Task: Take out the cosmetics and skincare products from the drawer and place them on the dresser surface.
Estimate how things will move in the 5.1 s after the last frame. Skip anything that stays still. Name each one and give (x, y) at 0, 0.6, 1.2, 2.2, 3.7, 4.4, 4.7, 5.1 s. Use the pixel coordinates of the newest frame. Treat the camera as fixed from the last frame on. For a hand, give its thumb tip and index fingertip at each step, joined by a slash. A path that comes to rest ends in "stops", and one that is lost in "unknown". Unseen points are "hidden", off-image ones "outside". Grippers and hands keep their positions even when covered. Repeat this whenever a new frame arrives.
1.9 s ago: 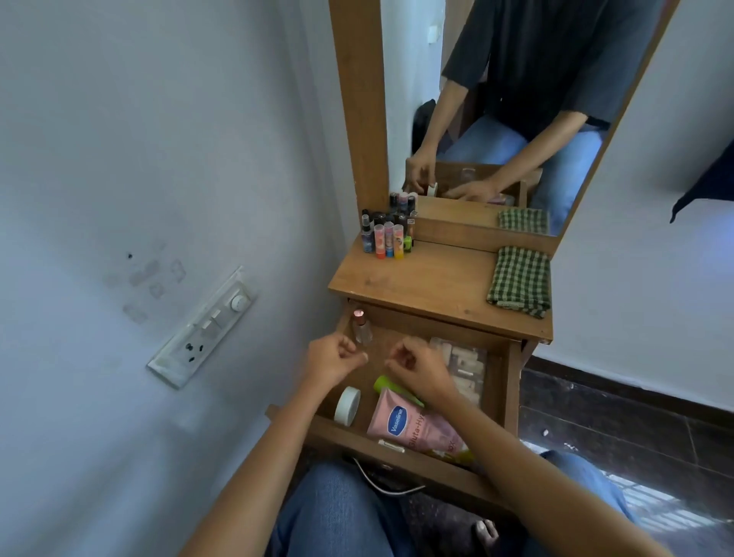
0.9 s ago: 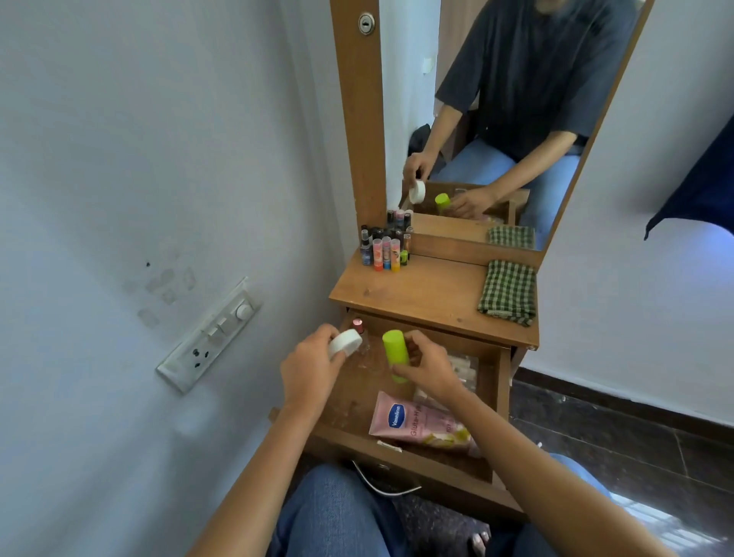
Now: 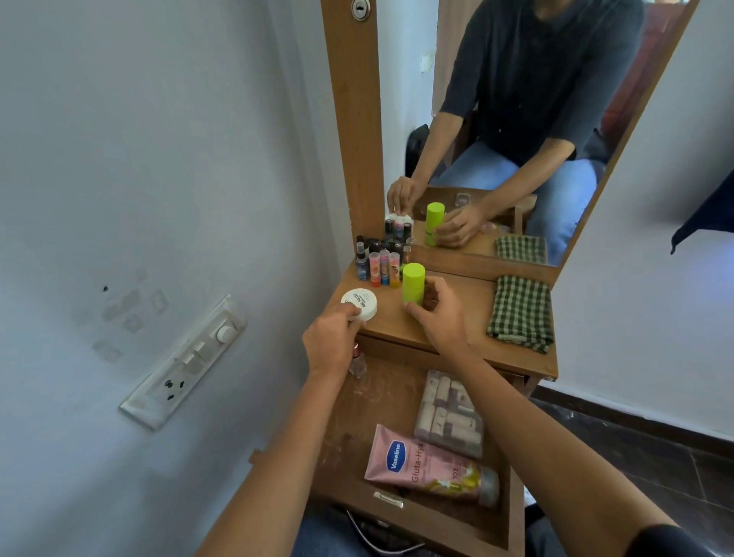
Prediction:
round white cream jar: (359, 304) (359, 288) stops
lime green bottle: (413, 286) (418, 259) (416, 265) stops
dark nail polish with white cap: hidden hidden hidden hidden (415, 478) (408, 483) (403, 476) (403, 426)
pink Vaseline lotion tube: (429, 469) (429, 469) (429, 469) (429, 469) (435, 445) (433, 457) stops
left hand: (361, 319)/(355, 307) (364, 301)/(345, 277) (365, 296)/(343, 275) (364, 298)/(342, 275) (358, 412)/(349, 393) (362, 366)/(352, 351) stops
right hand: (405, 303)/(417, 282) (415, 280)/(424, 269) (408, 287)/(422, 275) (409, 294)/(421, 278) (428, 433)/(426, 377) (421, 471)/(418, 464) (411, 459)/(409, 454) (404, 430)/(405, 424)

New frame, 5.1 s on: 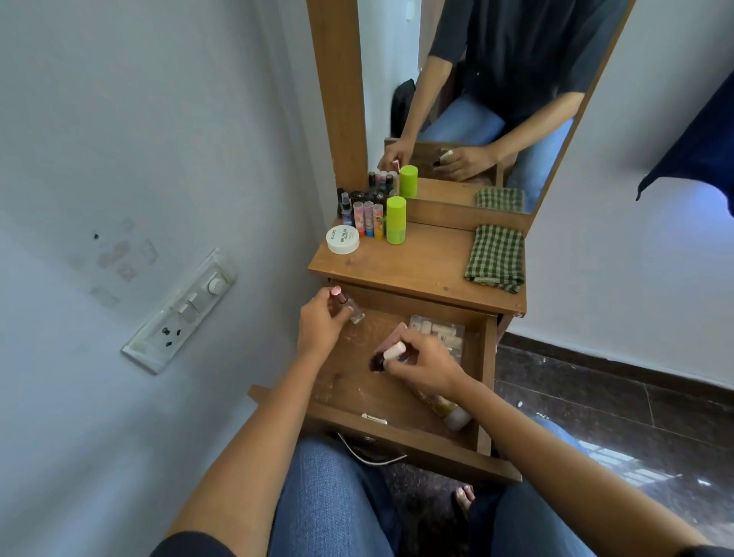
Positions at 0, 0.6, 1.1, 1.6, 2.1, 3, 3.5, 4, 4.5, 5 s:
clear perfume bottle with pink cap: (347, 306) (357, 247) (367, 231) stops
dark nail polish with white cap: (387, 356) (390, 246) (383, 236) stops
pink Vaseline lotion tube: (422, 380) (422, 380) (422, 380) (422, 380) (422, 380) (411, 406) (411, 382) (455, 212) (429, 191) (422, 187)
left hand: (350, 308)/(342, 296) (353, 250)/(352, 230) (361, 236)/(358, 215) (366, 233)/(357, 210) (363, 235)/(354, 216) (375, 342)/(370, 328) (366, 335)/(362, 324) (373, 330)/(371, 321) (382, 333)/(383, 327) (391, 342)/(387, 336)
right hand: (388, 363)/(389, 357) (387, 245)/(392, 245) (385, 254)/(386, 242) (379, 247)/(380, 235) (381, 246)/(388, 237) (415, 403)/(414, 372) (413, 399)/(418, 368) (425, 243)/(452, 222) (414, 218)/(434, 208) (427, 233)/(443, 222)

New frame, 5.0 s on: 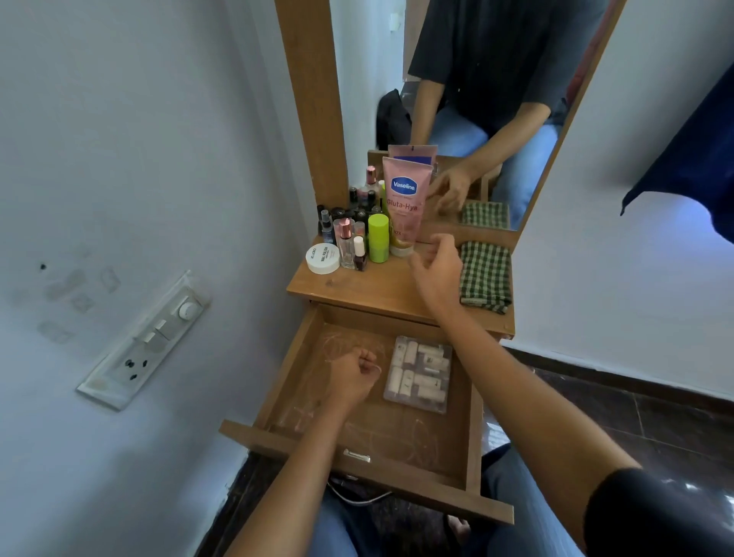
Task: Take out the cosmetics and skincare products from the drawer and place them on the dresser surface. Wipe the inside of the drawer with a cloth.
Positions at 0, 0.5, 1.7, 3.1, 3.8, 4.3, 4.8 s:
clear plastic box of cosmetics: (419, 373) (419, 372) (410, 308) (417, 283) stops
green checkered cloth: (485, 276) (485, 276) (485, 276) (488, 276) (421, 369) (421, 378) (434, 384)
left hand: (375, 367)/(371, 360) (383, 388)/(378, 377) (380, 315)/(384, 317) (368, 363)/(357, 347) (332, 387)/(325, 366) (314, 381)/(306, 365) (314, 386)/(311, 373)
right hand: (412, 253)/(428, 241) (431, 392)/(416, 362) (405, 340)/(398, 321) (473, 301)/(476, 277) (435, 354)/(429, 346) (433, 382)/(447, 358) (426, 403)/(423, 366)

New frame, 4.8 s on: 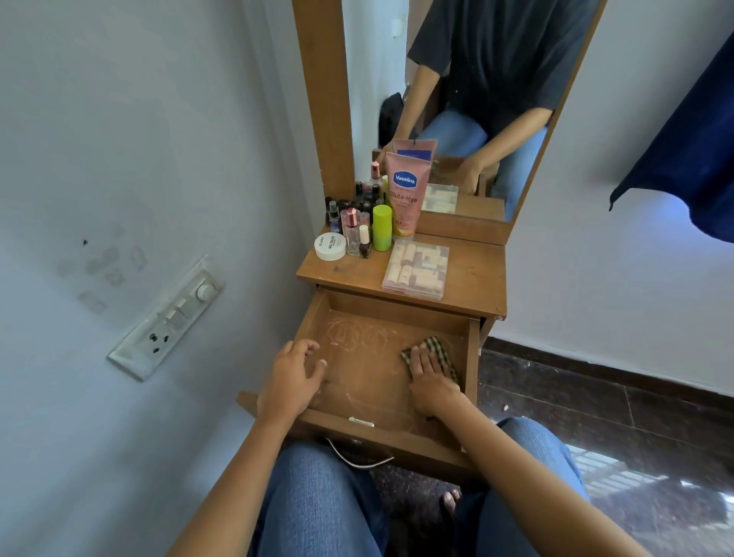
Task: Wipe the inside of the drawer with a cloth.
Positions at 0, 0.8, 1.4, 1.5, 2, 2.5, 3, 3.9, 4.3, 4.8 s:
green checkered cloth: (431, 362) (435, 368) (430, 369) (434, 358) (419, 377) (400, 363) (428, 350) (390, 344) (339, 343) (346, 327)
left hand: (322, 359)/(318, 348) (309, 362)/(319, 352) (310, 363)/(321, 354) (310, 363)/(321, 354) (305, 358)/(318, 347) (305, 360)/(319, 349) (306, 358)/(315, 347) (298, 356)/(301, 338) stops
right hand: (423, 378)/(421, 346) (419, 390)/(435, 349) (416, 387)/(430, 349) (420, 375)/(432, 339) (409, 399)/(411, 357) (396, 382)/(389, 343) (412, 367)/(428, 332) (382, 356)/(380, 326) (332, 357)/(321, 331) (346, 340)/(336, 315)

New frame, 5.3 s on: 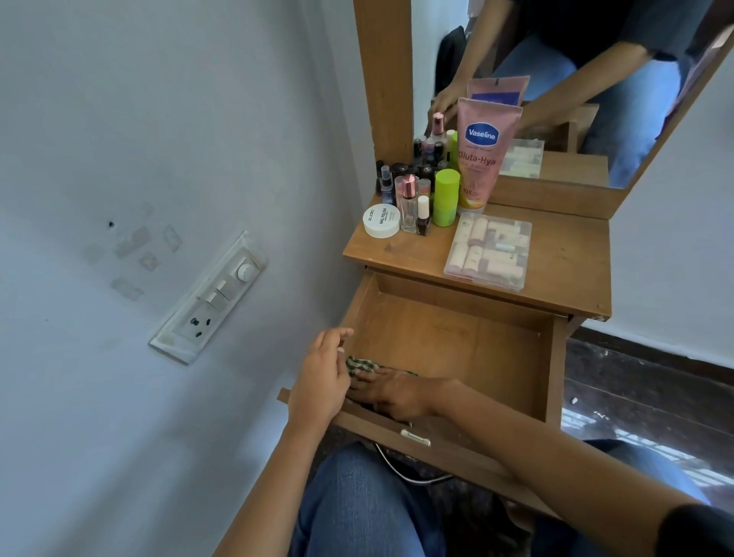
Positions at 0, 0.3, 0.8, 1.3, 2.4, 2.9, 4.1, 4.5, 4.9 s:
green checkered cloth: (369, 374) (408, 397) (369, 385) (395, 324) (387, 330) (377, 379) (474, 424) (398, 396) (378, 366)
right hand: (373, 402)/(342, 386) (431, 416)/(389, 405) (379, 403)/(343, 390) (402, 329)/(379, 308) (397, 338)/(372, 314) (382, 378)/(355, 372) (506, 444)/(454, 436) (412, 414)/(375, 394) (384, 378)/(359, 351)

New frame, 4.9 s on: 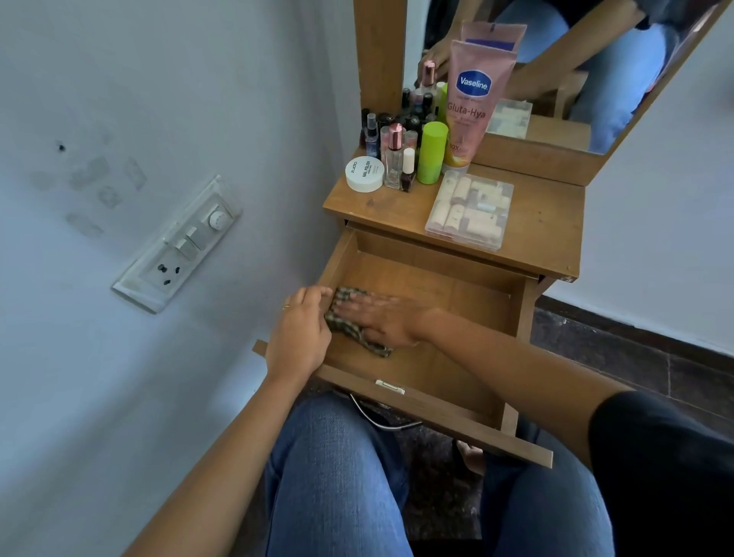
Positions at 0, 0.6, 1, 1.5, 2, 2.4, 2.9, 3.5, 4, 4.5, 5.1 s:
green checkered cloth: (354, 319) (421, 366) (350, 342) (391, 291) (401, 350) (423, 298) (448, 331) (471, 311) (492, 315) (461, 375) (402, 357)
left hand: (314, 314)/(329, 290) (314, 312)/(328, 288) (314, 313)/(327, 288) (313, 314)/(328, 289) (313, 316)/(327, 289) (312, 318)/(329, 291) (402, 318)/(414, 295) (480, 315)/(470, 281) (495, 328)/(506, 295) (421, 373)/(475, 399) (374, 359)/(412, 382)
right hand: (359, 331)/(335, 306) (445, 389)/(401, 374) (362, 358)/(327, 345) (395, 301)/(378, 271) (408, 369)/(385, 339) (417, 306)/(415, 275) (478, 327)/(474, 285) (508, 330)/(541, 294) (516, 327)/(540, 298) stops

